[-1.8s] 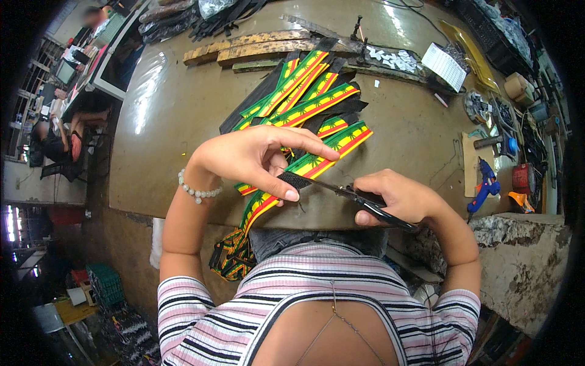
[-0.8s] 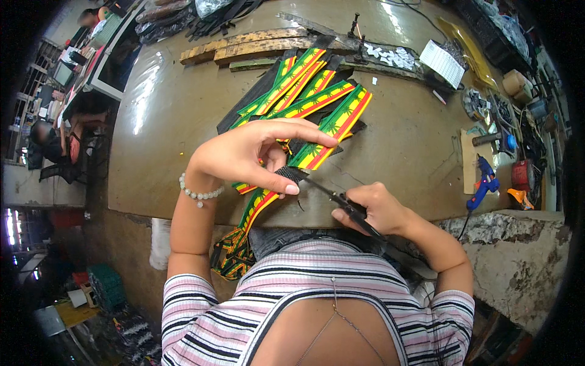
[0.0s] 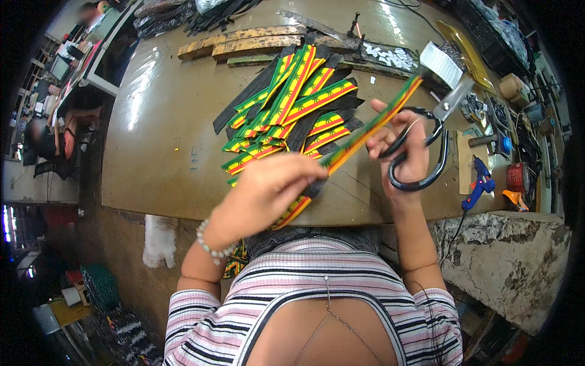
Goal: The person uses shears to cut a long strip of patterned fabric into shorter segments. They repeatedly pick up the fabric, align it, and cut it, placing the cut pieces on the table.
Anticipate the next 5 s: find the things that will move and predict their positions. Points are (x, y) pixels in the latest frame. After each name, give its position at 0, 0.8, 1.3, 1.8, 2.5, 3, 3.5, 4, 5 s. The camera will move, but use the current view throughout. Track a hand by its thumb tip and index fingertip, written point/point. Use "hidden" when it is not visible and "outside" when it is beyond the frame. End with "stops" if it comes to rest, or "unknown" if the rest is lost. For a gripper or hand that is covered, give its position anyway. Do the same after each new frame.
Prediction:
black-handled shears: (433, 124) (350, 183) (356, 170) (386, 111) (369, 173) (378, 181) (364, 181) (364, 157) (334, 199)
long green, yellow and red patterned strip: (315, 186) (256, 195) (245, 173) (305, 170) (271, 187) (282, 197) (276, 199) (278, 192) (254, 194)
left hand: (306, 176)/(315, 169) (291, 188)/(311, 148) (271, 138)/(279, 97) (323, 158)/(323, 138) (297, 168)/(328, 118) (309, 187)/(337, 139) (305, 187)/(331, 139) (313, 133)/(303, 91) (275, 153)/(299, 151)
right hand: (423, 122)/(393, 113) (359, 231)/(353, 197) (347, 203)/(357, 197) (330, 136)/(331, 116) (389, 221)/(353, 180) (396, 229)/(370, 187) (358, 211)/(382, 192) (318, 197)/(324, 172) (338, 229)/(329, 205)

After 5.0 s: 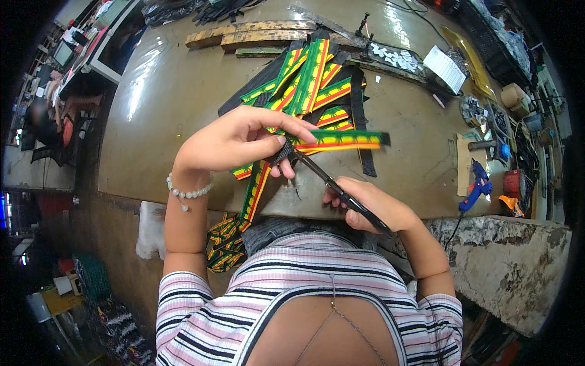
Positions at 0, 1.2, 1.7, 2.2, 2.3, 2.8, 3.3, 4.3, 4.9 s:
black-handled shears: (337, 190) (353, 199) (344, 161) (375, 156) (351, 184) (348, 197) (345, 191) (404, 126) (374, 174)
long green, yellow and red patterned strip: (259, 180) (266, 192) (276, 181) (278, 171) (275, 175) (272, 197) (272, 190) (290, 165) (286, 167)
left hand: (283, 140)/(307, 139) (300, 182)/(329, 154) (307, 140)/(317, 99) (293, 143)/(309, 123) (294, 151)/(307, 108) (299, 196)/(332, 153) (297, 197)/(328, 143) (296, 160)/(305, 154) (317, 155)/(349, 119)
right hand: (341, 219)/(331, 198) (342, 236)/(365, 214) (298, 201)/(310, 176) (379, 167)/(344, 157) (355, 218)/(340, 196) (350, 239)/(353, 205) (337, 219)/(364, 205) (386, 131)/(367, 131) (385, 215)/(366, 186)

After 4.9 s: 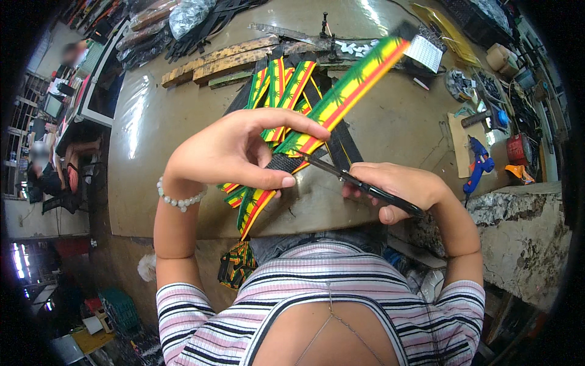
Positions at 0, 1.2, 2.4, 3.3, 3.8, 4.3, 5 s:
black-handled shears: (356, 182) (335, 163) (362, 189) (347, 193) (337, 185) (331, 194) (338, 168)
long green, yellow and red patterned strip: (261, 197) (241, 196) (240, 191) (255, 188) (266, 198) (269, 199) (278, 240)
left hand: (288, 180)/(315, 136) (255, 159)/(253, 119) (249, 156)/(266, 117) (265, 152)/(272, 98) (291, 167)/(303, 118) (293, 169)/(302, 121) (315, 170)/(310, 107)
right hand: (370, 224)/(354, 193) (315, 209)/(317, 194) (360, 236)/(350, 195) (354, 232)/(326, 198) (353, 222)/(326, 196) (332, 215)/(340, 221) (292, 217)/(298, 179)

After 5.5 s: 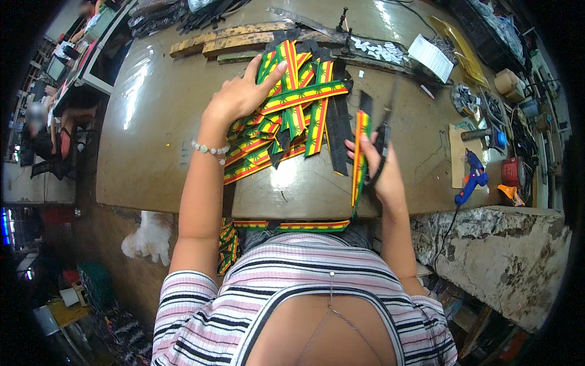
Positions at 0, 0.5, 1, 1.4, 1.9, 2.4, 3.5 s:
black-handled shears: (382, 139) (356, 143) (379, 197) (415, 196) (425, 185) (437, 181) (420, 108)
long green, yellow and red patterned strip: (356, 188) (309, 191) (318, 203) (365, 193) (377, 190) (384, 191) (315, 171)
pile of short patterned fabric segments: (291, 108) (303, 107) (382, 145) (428, 161) (426, 132) (430, 136) (439, 154)
left hand: (283, 73)/(252, 59) (307, 120)/(282, 68) (356, 151)/(403, 119) (409, 153)/(457, 157) (381, 85)/(372, 61) (395, 122)/(382, 80) (298, 199)/(311, 194)
right hand: (363, 135)/(361, 135) (334, 143)/(318, 135) (360, 187)/(356, 169) (408, 180)/(400, 162) (416, 173)/(407, 156) (424, 169)/(416, 151) (377, 101)/(374, 93)

